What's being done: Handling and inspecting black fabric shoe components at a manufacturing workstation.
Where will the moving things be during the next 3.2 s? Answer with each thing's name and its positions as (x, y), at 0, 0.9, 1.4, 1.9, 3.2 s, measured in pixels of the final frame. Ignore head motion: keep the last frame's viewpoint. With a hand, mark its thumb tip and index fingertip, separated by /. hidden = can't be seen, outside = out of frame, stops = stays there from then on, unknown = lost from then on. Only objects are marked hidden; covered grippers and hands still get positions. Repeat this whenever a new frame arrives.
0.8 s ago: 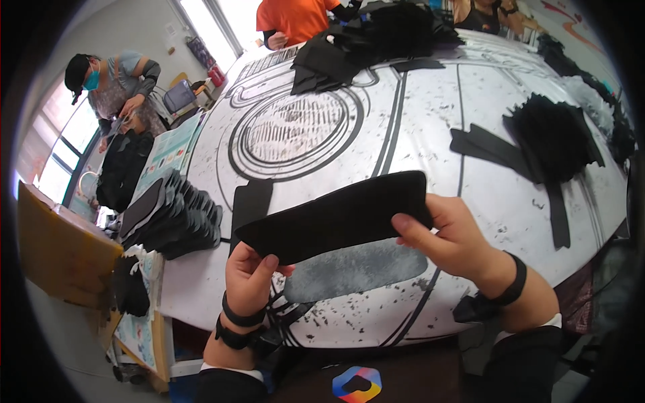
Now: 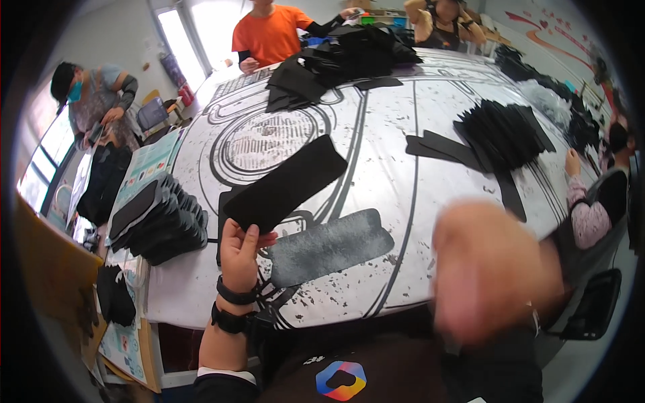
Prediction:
long black fabric piece: (285, 186) (308, 204) (307, 207) (312, 209) (314, 215)
left hand: (254, 227)/(255, 218) (261, 240)/(260, 226) (261, 242)/(259, 225) (265, 243)/(266, 230) (266, 246)/(266, 234)
right hand: (449, 228)/(433, 226) (488, 211)/(479, 134) (486, 250)/(533, 145) (419, 147)/(406, 128) (372, 231)/(365, 228)

